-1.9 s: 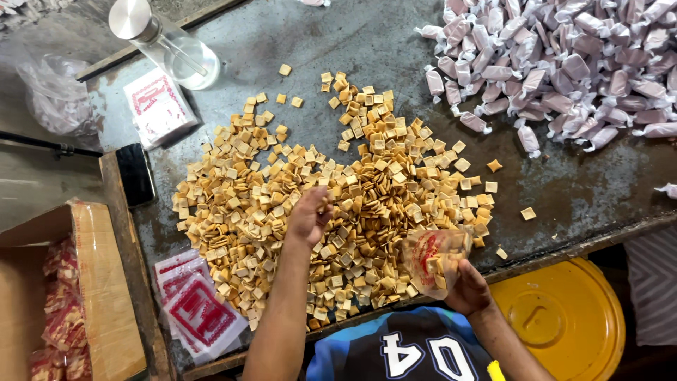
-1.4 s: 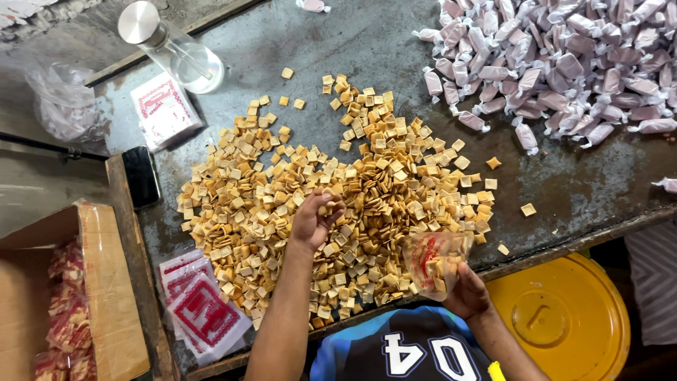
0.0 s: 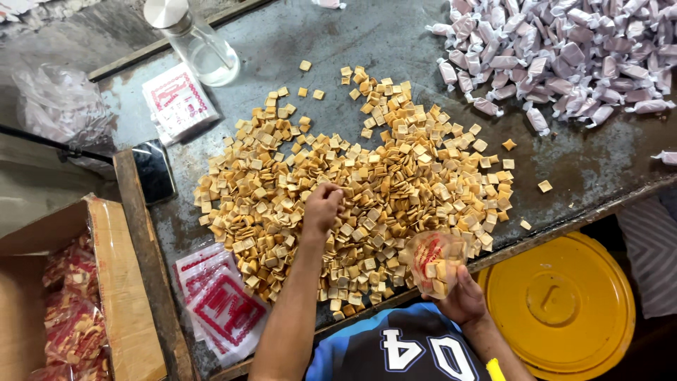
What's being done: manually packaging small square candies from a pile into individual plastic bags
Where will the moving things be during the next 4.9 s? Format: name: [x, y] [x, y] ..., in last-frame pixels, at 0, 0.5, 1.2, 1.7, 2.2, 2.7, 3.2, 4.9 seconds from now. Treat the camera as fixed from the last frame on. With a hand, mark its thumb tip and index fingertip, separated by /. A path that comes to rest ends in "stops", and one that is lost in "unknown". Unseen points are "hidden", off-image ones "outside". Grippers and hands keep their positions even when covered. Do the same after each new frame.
clear plastic bag with red print: [435, 262] [456, 239] [452, 196] [435, 210] [376, 222] [333, 238] [298, 261] [53, 297]
left hand: [340, 192]/[343, 193] [331, 178]/[355, 181] [446, 173]/[444, 168] [439, 234]/[404, 177] [365, 196]/[373, 204] [317, 236]/[320, 239] [283, 255]/[289, 266] [37, 285]/[51, 282]
right hand: [461, 267]/[435, 251] [480, 239]/[447, 228] [458, 194]/[437, 196] [454, 196]/[427, 196] [424, 227]/[362, 200] [351, 215]/[345, 238] [322, 240]/[329, 219] [376, 253]/[375, 248]

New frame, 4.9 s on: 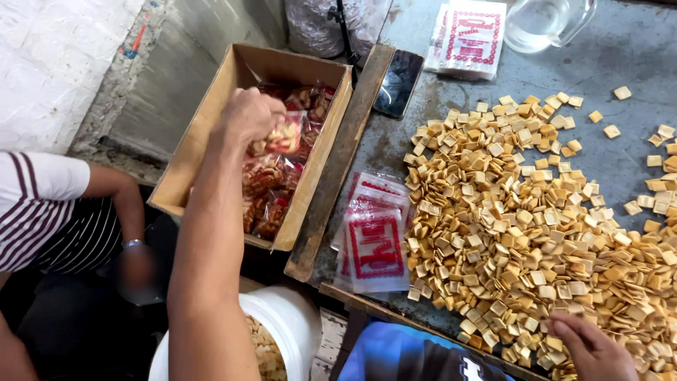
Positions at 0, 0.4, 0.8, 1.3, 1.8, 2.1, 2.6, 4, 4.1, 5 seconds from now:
clear plastic bag with red print: [279, 134] [298, 121] [285, 113] [292, 117] [292, 117] [292, 117] [292, 117] [292, 117] [292, 117] hidden
clear plastic bag with red print: [376, 249] [376, 249] [376, 249] [376, 249] [376, 249] [403, 234] [495, 298] [553, 290] [573, 294] [610, 365]
left hand: [283, 119]/[287, 122] [287, 136]/[301, 142] [316, 147]/[315, 120] [387, 225]/[391, 203] [374, 197]/[370, 199] [412, 217]/[416, 215] [499, 262]/[505, 256] [582, 332]/[580, 343] [590, 333]/[568, 321] [663, 225]/[668, 221]
right hand: [555, 328]/[549, 319] [547, 370]/[546, 359] [525, 359]/[523, 354] [485, 342]/[481, 334] [484, 330]/[476, 319] [483, 318]/[480, 298] [540, 327]/[533, 311] [586, 336]/[578, 346] [573, 339]/[573, 347] outside

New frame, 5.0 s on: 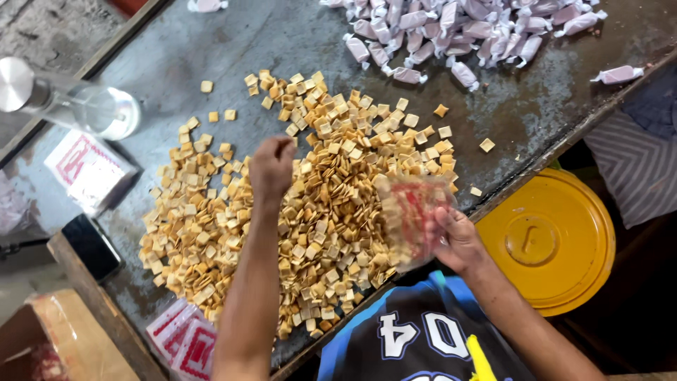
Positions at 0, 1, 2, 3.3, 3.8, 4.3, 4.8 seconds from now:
clear plastic bag with red print: [415, 217] [424, 216] [415, 214] [419, 202] [408, 217] [398, 234] [420, 233]
handful of square golden candies: hidden [276, 92] [276, 112] [292, 127] [321, 212] [301, 234] hidden
left hand: [297, 149]/[297, 142] [295, 109]/[287, 102] [283, 101]/[281, 105] [297, 128]/[291, 122] [315, 203]/[321, 197] [280, 221]/[306, 210] [281, 146]/[282, 146]
right hand: [437, 215]/[438, 216] [445, 206]/[445, 208] [436, 203]/[433, 205] [441, 198]/[441, 198] [431, 216]/[433, 217] [417, 237]/[416, 236] [442, 235]/[442, 233]

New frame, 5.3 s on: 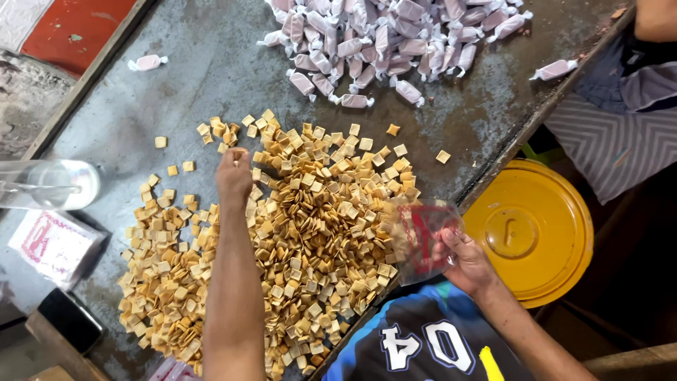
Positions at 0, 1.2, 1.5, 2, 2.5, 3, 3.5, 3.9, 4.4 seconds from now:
clear plastic bag with red print: [423, 237] [357, 255] [358, 259] [361, 249] [343, 262] [323, 302] [308, 291] [329, 293] [325, 294]
left hand: [248, 157]/[247, 158] [304, 302]/[314, 295] [316, 301]/[322, 297] [332, 300]/[331, 290] [320, 290]/[323, 297] [331, 315]/[329, 318] [325, 315]/[329, 306] [319, 297]/[324, 279] [316, 306]/[324, 283]
right hand: [444, 234]/[444, 233] [378, 248]/[375, 253] [376, 249]/[374, 255] [374, 243]/[375, 249] [366, 251]/[367, 244] [330, 303]/[325, 303] [330, 302]/[333, 302] [327, 320]/[334, 319] [324, 318]/[334, 319]

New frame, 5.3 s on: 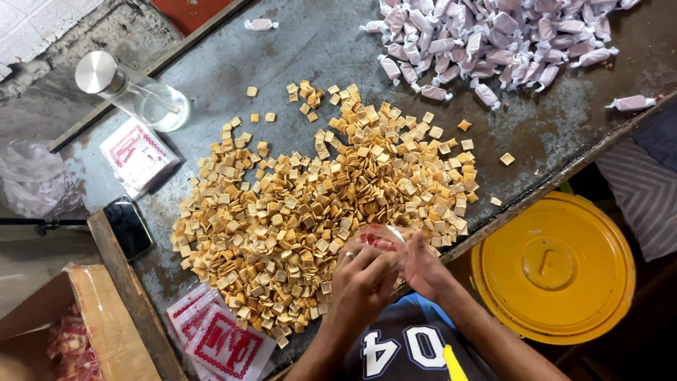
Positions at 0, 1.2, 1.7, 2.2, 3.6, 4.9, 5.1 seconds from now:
clear plastic bag with red print: [374, 246] [470, 229] [462, 244] [460, 248] [451, 247] [456, 224] [459, 226]
handful of square golden candies: hidden hidden hidden hidden [318, 153] [332, 139] [334, 137]
left hand: [402, 268]/[398, 263] [340, 126]/[339, 119] [334, 142]/[332, 140] [331, 138]/[330, 138] [321, 142]/[317, 139] [353, 144]/[351, 139] [345, 139]/[343, 135]
right hand: [421, 233]/[388, 229] [458, 199]/[443, 211] [449, 210]/[438, 224] [456, 213]/[450, 219] [454, 208]/[442, 224] [470, 182]/[469, 211] [473, 185]/[471, 215]

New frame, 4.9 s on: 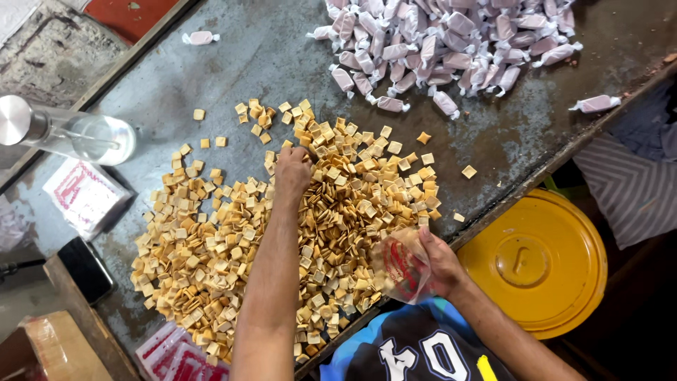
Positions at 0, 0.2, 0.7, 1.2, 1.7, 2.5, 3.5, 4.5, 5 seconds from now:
clear plastic bag with red print: [405, 264] [407, 268] [408, 297] [418, 275] [382, 258] [344, 281] [410, 251] [414, 274] [430, 255]
handful of square golden candies: [286, 162] [288, 160] [312, 151] [281, 151] [274, 206] hidden hidden hidden hidden
handful of square golden candies: hidden hidden hidden hidden hidden hidden [255, 194] [286, 170] [284, 173]
left hand: [312, 161]/[310, 156] [300, 161]/[297, 156] [313, 152]/[314, 144] [287, 152]/[287, 146] [259, 191]/[273, 184] [344, 312]/[351, 281] [262, 202]/[255, 195] [293, 164]/[292, 162] [283, 163]/[281, 161]
right hand: [418, 217]/[418, 249] [419, 222]/[418, 256] [425, 252]/[409, 268] [439, 242]/[421, 252] [401, 213]/[392, 247] [366, 264]/[348, 254] [428, 236]/[413, 214] [431, 253]/[416, 256] [440, 231]/[428, 222]

